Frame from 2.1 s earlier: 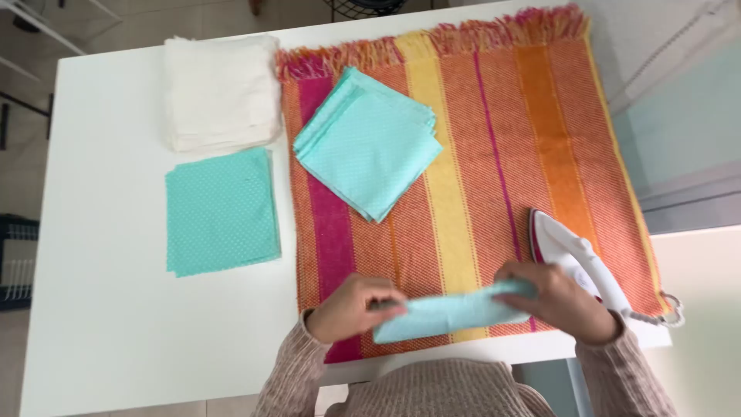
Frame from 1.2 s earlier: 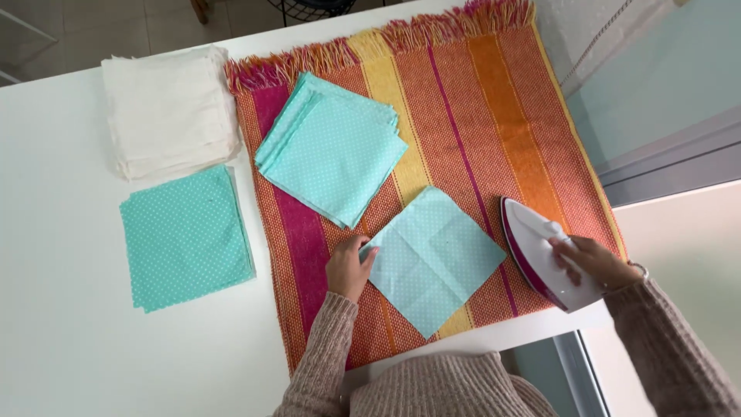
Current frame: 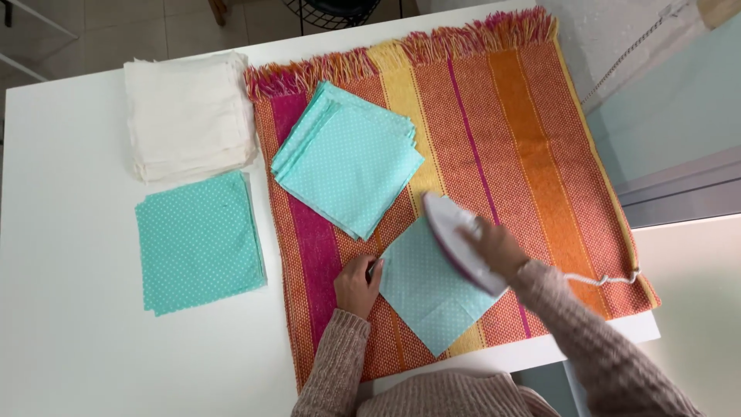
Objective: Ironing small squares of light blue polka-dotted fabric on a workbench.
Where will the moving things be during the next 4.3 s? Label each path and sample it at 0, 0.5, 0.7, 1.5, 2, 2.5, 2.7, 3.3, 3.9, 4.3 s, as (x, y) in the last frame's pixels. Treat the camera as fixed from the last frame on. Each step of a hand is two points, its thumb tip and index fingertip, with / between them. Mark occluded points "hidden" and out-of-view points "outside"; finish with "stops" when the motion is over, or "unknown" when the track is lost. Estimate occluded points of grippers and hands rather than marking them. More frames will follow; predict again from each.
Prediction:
white and magenta iron: (465, 243) (419, 302) (469, 269) (542, 243) stops
stack of light turquoise fabric squares: (347, 160) (347, 160) (347, 160) (349, 165) (370, 176) (376, 173) (376, 171) (364, 158) (368, 161) (364, 145)
left hand: (381, 260)/(374, 260) (335, 259)/(344, 253) (331, 256)/(326, 246) (339, 193)/(339, 194) (356, 194)/(354, 209) (346, 139)/(324, 128) (349, 139)/(332, 131) (332, 123)/(324, 124) (337, 136)/(317, 130) (336, 107)/(329, 85)
right hand: (451, 232)/(470, 224) (412, 305)/(425, 291) (473, 277)/(476, 254) (405, 217)/(382, 209) (417, 177)/(421, 168) (421, 162)/(434, 158) (421, 159)/(432, 158) (399, 126)/(405, 96) (400, 135)/(414, 107) (404, 125)/(422, 98)

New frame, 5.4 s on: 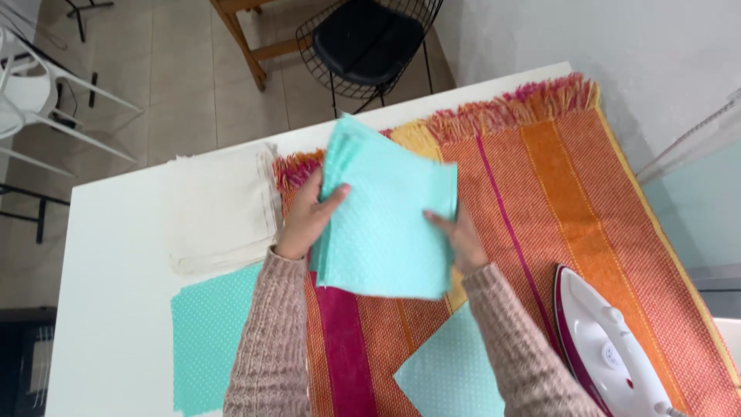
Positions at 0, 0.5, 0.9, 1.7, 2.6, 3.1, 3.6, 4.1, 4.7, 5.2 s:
light blue polka-dot fabric square: (469, 373) (469, 373) (469, 373) (469, 373) (469, 373) (469, 373) (492, 389) (484, 393) (494, 395) (494, 398)
white and magenta iron: (607, 345) (607, 345) (616, 357) (465, 397) outside (605, 404) (663, 369) (683, 373) stops
left hand: (355, 192)/(350, 177) (382, 335)/(371, 321) (411, 384)/(405, 380) (346, 411)/(351, 399) (339, 412)/(347, 400) (385, 388)/(380, 381) (480, 325)/(469, 312) (483, 306)/(488, 303) (483, 302)/(487, 300) (480, 299)/(485, 300)
right hand: (414, 214)/(441, 189) (525, 297)/(547, 263) (621, 369)/(632, 371) (448, 403)/(470, 382) outside (593, 398)/(622, 407) (628, 347)/(653, 332) (498, 326)/(506, 302) (576, 399)/(586, 390) (587, 402)/(587, 398)

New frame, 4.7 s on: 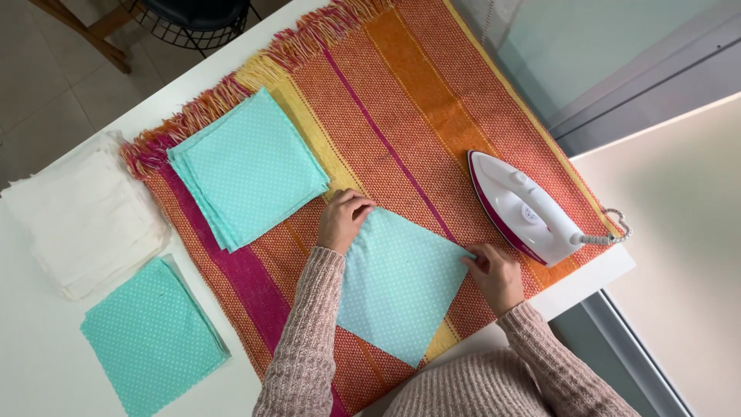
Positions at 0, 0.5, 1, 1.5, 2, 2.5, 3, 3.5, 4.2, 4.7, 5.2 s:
light blue polka-dot fabric square: (401, 284) (401, 286) (400, 286) (387, 286) (387, 289) (388, 285) stops
white and magenta iron: (523, 208) (523, 208) (523, 208) (523, 208) (523, 208) (513, 203) (513, 209) (521, 290) (531, 289) (540, 280) (533, 290)
left hand: (369, 209)/(371, 206) (367, 207)/(371, 206) (363, 209)/(375, 205) (434, 253)/(444, 233) (456, 287)/(457, 248) (456, 283)/(457, 246) (449, 287)/(450, 251) (454, 281)/(451, 243) (446, 243)/(459, 240) (449, 245)/(462, 242) (444, 244)/(465, 242)
right hand: (462, 262)/(467, 251) (468, 260)/(466, 258) (472, 262)/(467, 257) (475, 263)/(466, 257) (478, 272)/(467, 260) (515, 191)/(529, 177) (501, 197)/(523, 189) (522, 306)/(534, 289) (528, 302)/(544, 283) (541, 293)/(557, 273) (534, 302)/(546, 284)

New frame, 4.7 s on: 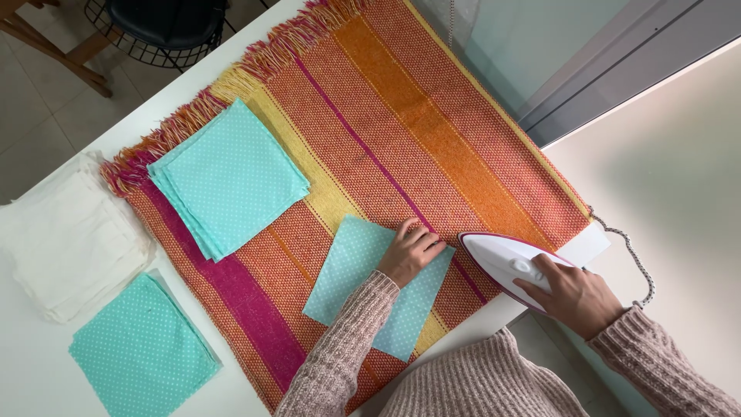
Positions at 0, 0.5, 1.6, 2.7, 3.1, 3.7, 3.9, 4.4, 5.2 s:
white and magenta iron: (521, 271) (515, 281) (518, 283) (501, 273) (492, 266) (478, 255) (473, 251) (459, 244) (435, 235)
left hand: (431, 244)/(443, 240) (427, 243)/(447, 239) (426, 243)/(451, 241) (424, 237)/(430, 238) (416, 233)/(423, 231) (406, 229)/(408, 228) (397, 226)/(399, 224) (375, 218)/(377, 213) (346, 209)/(350, 208)
right hand: (522, 283)/(536, 263) (516, 293)/(527, 275) (519, 296)/(532, 278) (508, 282)/(518, 266) (498, 275)/(508, 259) (481, 265)/(491, 249) (476, 261)/(485, 246) (464, 254)/(473, 238) (434, 241)/(446, 226)

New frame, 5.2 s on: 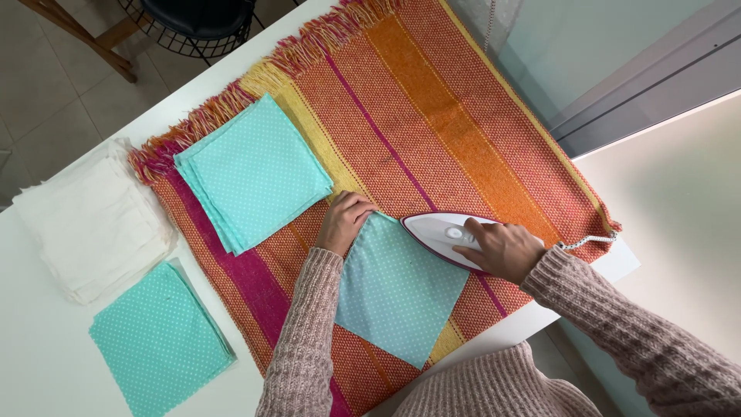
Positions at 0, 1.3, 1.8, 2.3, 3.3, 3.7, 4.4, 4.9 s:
white and magenta iron: (460, 241) (414, 227) (416, 229) (417, 230) (417, 232) (456, 256) (451, 245) (440, 238)
left hand: (371, 209)/(375, 209) (282, 278)/(282, 268) (280, 282)/(280, 273) (280, 286)/(280, 277) (280, 285)/(280, 276) (358, 241)/(356, 229) (375, 211)/(374, 208) (366, 213)/(370, 209)
right hand: (460, 247)/(472, 233) (396, 225)/(412, 214) (401, 226)/(411, 206) (401, 229)/(412, 210) (400, 228)/(414, 209) (438, 251)/(455, 236) (442, 248)/(456, 233) (429, 241)/(443, 222)

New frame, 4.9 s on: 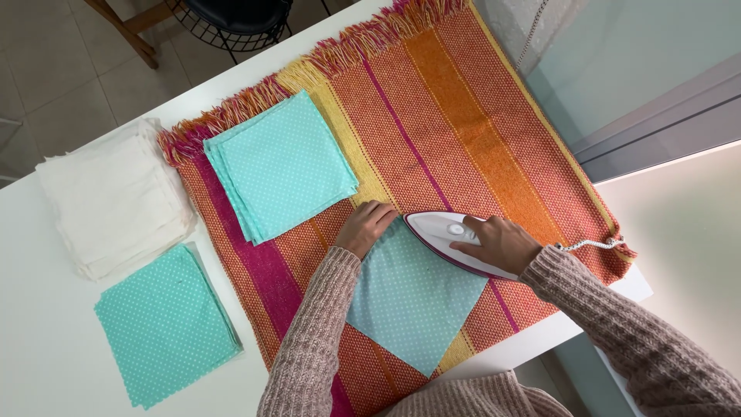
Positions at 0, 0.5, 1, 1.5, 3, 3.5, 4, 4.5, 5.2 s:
light blue polka-dot fabric square: (413, 295) (413, 295) (413, 295) (413, 295) (413, 295) (413, 295) (413, 295) (415, 297) (421, 318)
white and magenta iron: (462, 244) (445, 235) (433, 230) (432, 233) (431, 232) (430, 232) (433, 233) (491, 269) (551, 262)
left hand: (388, 214)/(394, 210) (363, 215)/(373, 206) (346, 222)/(356, 206) (347, 223)/(354, 209) (346, 223)/(354, 209) (346, 223)/(354, 208) (346, 223)/(354, 208) (390, 232)/(379, 211) (389, 285)/(389, 274)
right hand: (452, 246)/(466, 229) (435, 234)/(448, 217) (418, 226)/(435, 210) (416, 227)/(432, 210) (417, 225)/(433, 210) (417, 225)/(432, 209) (419, 225)/(436, 212) (476, 260)/(493, 248) (464, 297)/(452, 254)

